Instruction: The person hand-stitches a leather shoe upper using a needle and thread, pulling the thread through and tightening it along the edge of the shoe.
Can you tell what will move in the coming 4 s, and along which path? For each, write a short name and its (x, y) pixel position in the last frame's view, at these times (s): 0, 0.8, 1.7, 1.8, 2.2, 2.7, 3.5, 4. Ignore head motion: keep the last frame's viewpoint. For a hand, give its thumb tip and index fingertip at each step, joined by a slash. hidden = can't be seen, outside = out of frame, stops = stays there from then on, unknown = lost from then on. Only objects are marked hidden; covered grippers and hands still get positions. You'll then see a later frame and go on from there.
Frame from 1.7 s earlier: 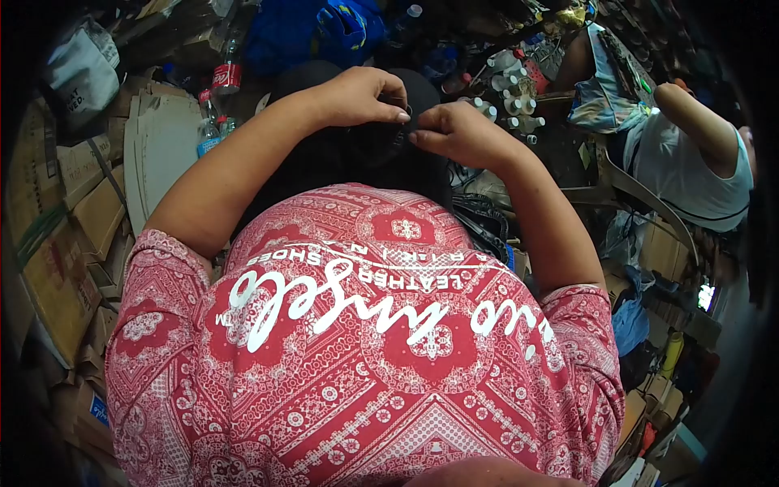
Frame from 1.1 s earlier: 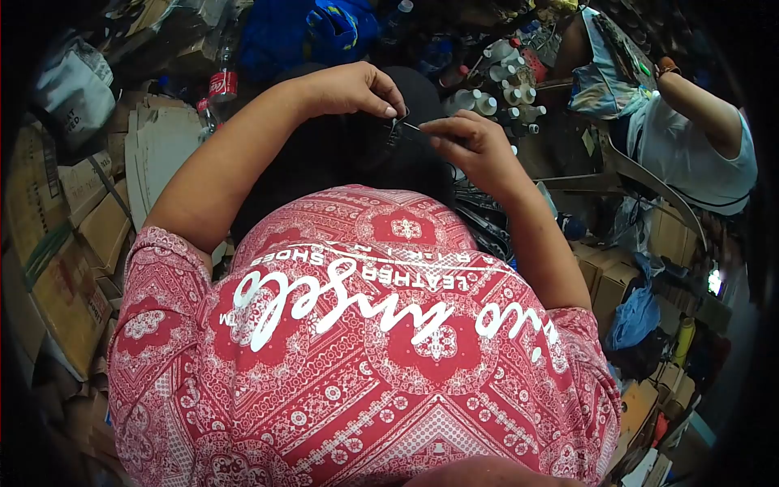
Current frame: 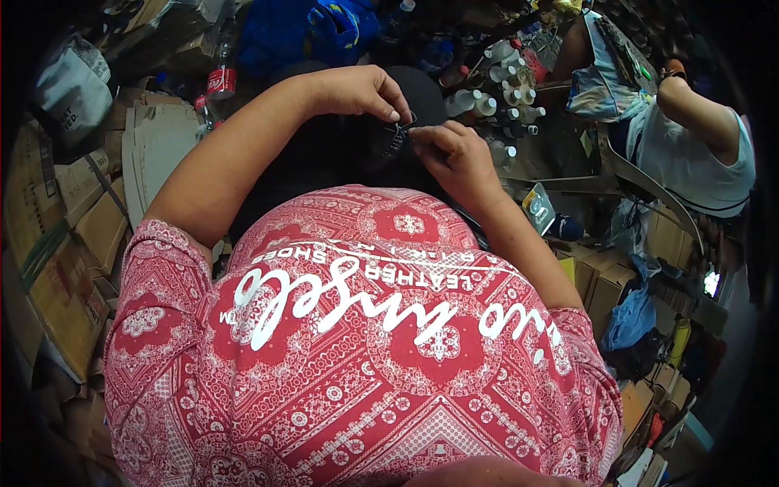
left hand: (398, 121)/(407, 120) (395, 130)/(408, 124) (366, 119)/(382, 115) (369, 121)/(386, 119) (375, 126)/(391, 124) (380, 138)/(394, 134) (372, 123)/(383, 110) (349, 150)/(345, 139)
right hand: (422, 150)/(416, 139) (422, 144)/(414, 134) (440, 156)/(416, 137) (443, 152)/(415, 134) (438, 150)/(415, 136) (432, 154)/(414, 138) (436, 139)/(426, 127) (482, 98)/(474, 102)

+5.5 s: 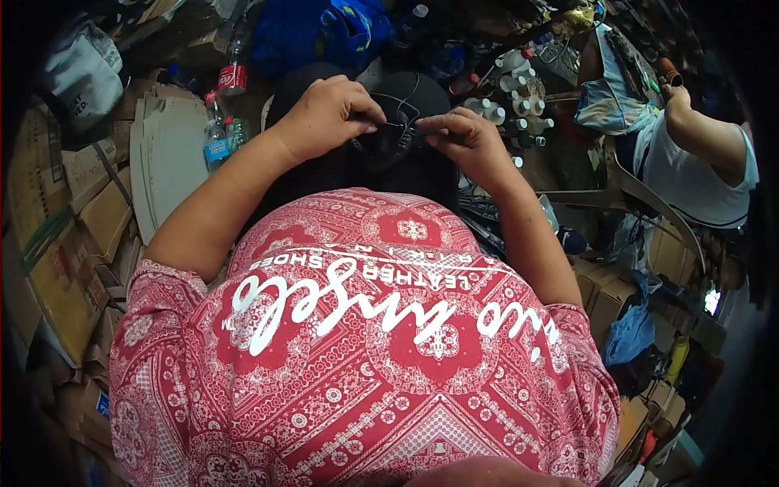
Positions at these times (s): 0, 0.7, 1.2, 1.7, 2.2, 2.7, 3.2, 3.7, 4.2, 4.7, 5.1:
dark stitching thread: (408, 108) (408, 110) (414, 116) (416, 119) (416, 119) (409, 130) (406, 130) (382, 124) (421, 137) (418, 122) (417, 123)
steel sewing needle: (415, 129) (413, 130) (412, 136) (380, 132) (347, 129) (315, 127) (264, 20) hidden hidden hidden hidden
steel sewing needle: (394, 124) (398, 128) (409, 137) (435, 136) (441, 137) (448, 143) (512, 84) (473, 117) (450, 138) (420, 133) (416, 138)
left hand: (367, 129)/(379, 119) (383, 132)/(393, 119) (399, 135)/(400, 126) (392, 135)/(393, 128) (397, 135)/(396, 129) (301, 127)/(299, 123) (266, 39)/(305, 82) unknown
right hand: (431, 142)/(421, 124) (420, 147)/(414, 128) (418, 143)/(422, 137) (434, 162)/(439, 158) (469, 123)/(471, 111) (470, 152)/(469, 150) (498, 71)/(466, 97) (585, 221)/(586, 216) (463, 152)/(451, 132) (436, 140)/(431, 131) (423, 149)/(420, 138)

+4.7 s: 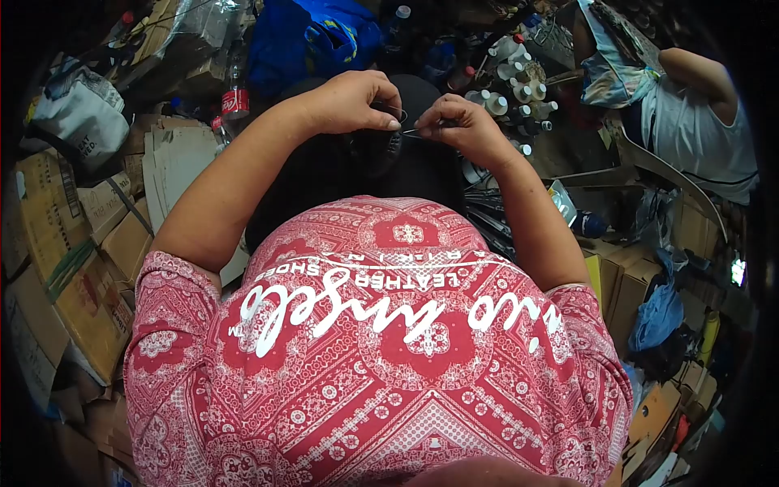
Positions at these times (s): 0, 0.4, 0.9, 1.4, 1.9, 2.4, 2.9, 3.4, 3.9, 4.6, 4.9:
black leather shoe upper: (377, 142) (379, 145) (379, 152) (380, 151) (379, 144) (371, 138) (371, 138) (371, 138) (394, 132) (411, 115) (399, 127)
dark stitching thread: (405, 119) (405, 121) (406, 121) (399, 127) (409, 133) (403, 133) (368, 123) (414, 121) (328, 99) (408, 115) (409, 108)
left hand: (391, 124)/(394, 111) (393, 134)/(394, 129) (388, 140)/(404, 138) (385, 142)/(401, 126) (370, 128)/(366, 103) (359, 78)/(381, 97) (275, 101)/(290, 100) (297, 142)/(300, 126) (374, 172)/(379, 152) (385, 148)/(388, 136) (400, 139)/(404, 127)
right hand: (427, 134)/(419, 126) (414, 145)/(410, 135) (420, 155)/(414, 143) (419, 148)/(407, 147) (427, 121)/(421, 135) (476, 71)/(459, 80) (478, 110)/(460, 115) (523, 55)/(524, 64) (413, 115)/(409, 99) (447, 130)/(459, 126) (427, 143)/(441, 142)

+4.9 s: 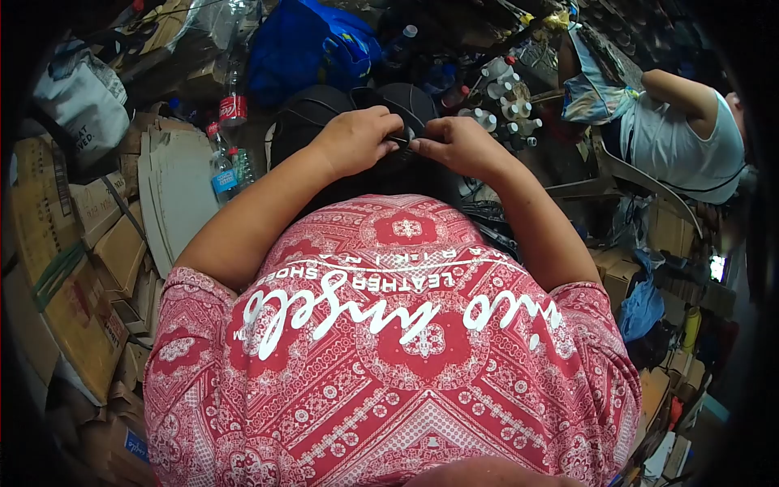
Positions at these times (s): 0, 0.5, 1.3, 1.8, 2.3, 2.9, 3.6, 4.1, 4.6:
black leather shoe upper: (393, 133) (375, 135) (363, 136) (365, 135) (365, 135) (365, 135) (367, 147) stops
dark stitching thread: (402, 116) (402, 142) (355, 133) (372, 139) (380, 139) (403, 152) (396, 129) stops
left hand: (391, 145)/(395, 134) (374, 146)/(375, 138) (302, 104)/(302, 98) (280, 117)/(273, 111) (282, 48)/(290, 69) (273, 73)/(281, 63) (383, 142)/(388, 137) stops
right hand: (417, 148)/(430, 149) (428, 167)/(451, 178) (393, 148)/(397, 136) (471, 103)/(461, 130) (466, 118)/(455, 146) (494, 166)/(487, 160) (416, 155)/(409, 145) (410, 159)/(403, 149) (403, 164)/(399, 150)

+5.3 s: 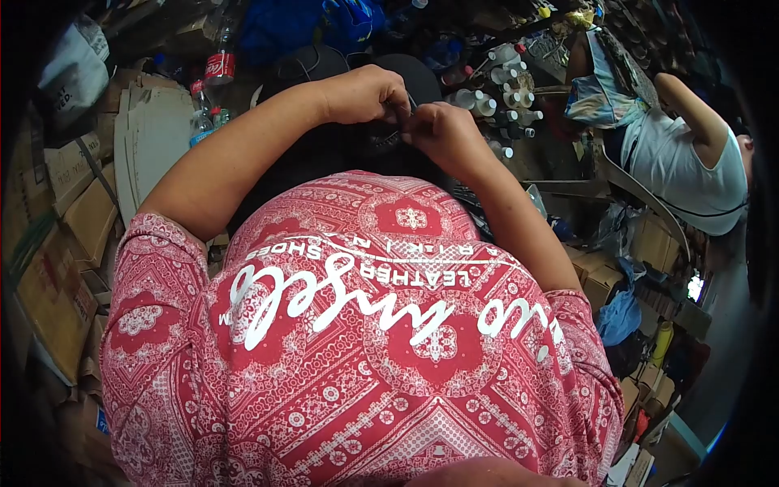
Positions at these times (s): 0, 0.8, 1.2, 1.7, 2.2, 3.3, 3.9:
black leather shoe upper: (385, 128) (384, 105) (384, 105) (384, 105) (397, 115) (394, 124) (391, 123)
dark stitching thread: (410, 106) (400, 108) (396, 115) (401, 120) (412, 102) (413, 108) (419, 109)
left hand: (387, 121)/(404, 120) (334, 35)/(340, 43) (324, 26)/(312, 57) (273, 72)/(277, 49) (391, 154)/(387, 136) (405, 113)/(408, 105) (401, 116)/(413, 114)
right hand: (411, 134)/(408, 129) (493, 88)/(472, 86) (483, 97)/(481, 128) (504, 143)/(508, 126) (421, 143)/(434, 143) (445, 141)/(434, 127) (429, 139)/(425, 131)

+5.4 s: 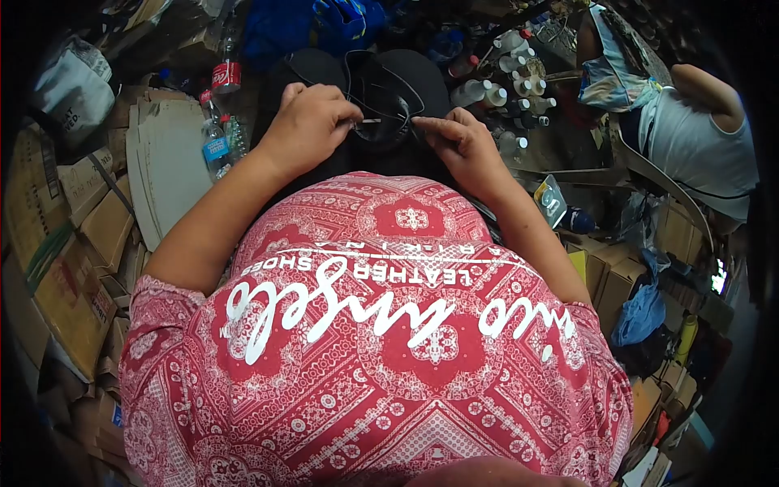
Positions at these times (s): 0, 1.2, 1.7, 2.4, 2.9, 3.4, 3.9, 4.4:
black leather shoe upper: (383, 117) (384, 125) (387, 124) (388, 120) (391, 120) (389, 120) (344, 109) (380, 99)
dark stitching thread: (411, 99) (414, 111) (410, 106) (411, 100) (412, 104) (413, 107) (400, 108) (431, 103)
steel sewing needle: (369, 121) (397, 116) (395, 116) (426, 118) (438, 123) (436, 122) hidden hidden
steel sewing needle: (411, 119) (411, 118) (412, 117) (392, 114) hidden hidden hidden hidden
left hand: (343, 120)/(358, 112) (384, 110)/(395, 109) (379, 118)/(389, 106) (380, 116)/(377, 110) (392, 112)/(396, 109) (391, 118)/(392, 113) (297, 110)/(298, 110) (362, 115)/(367, 108)
right hand: (435, 140)/(419, 126) (432, 130)/(414, 119) (423, 130)/(414, 113) (439, 126)/(443, 124) (465, 156)/(468, 153) (457, 120)/(458, 109) (487, 132)/(484, 128) (571, 63)/(546, 54)

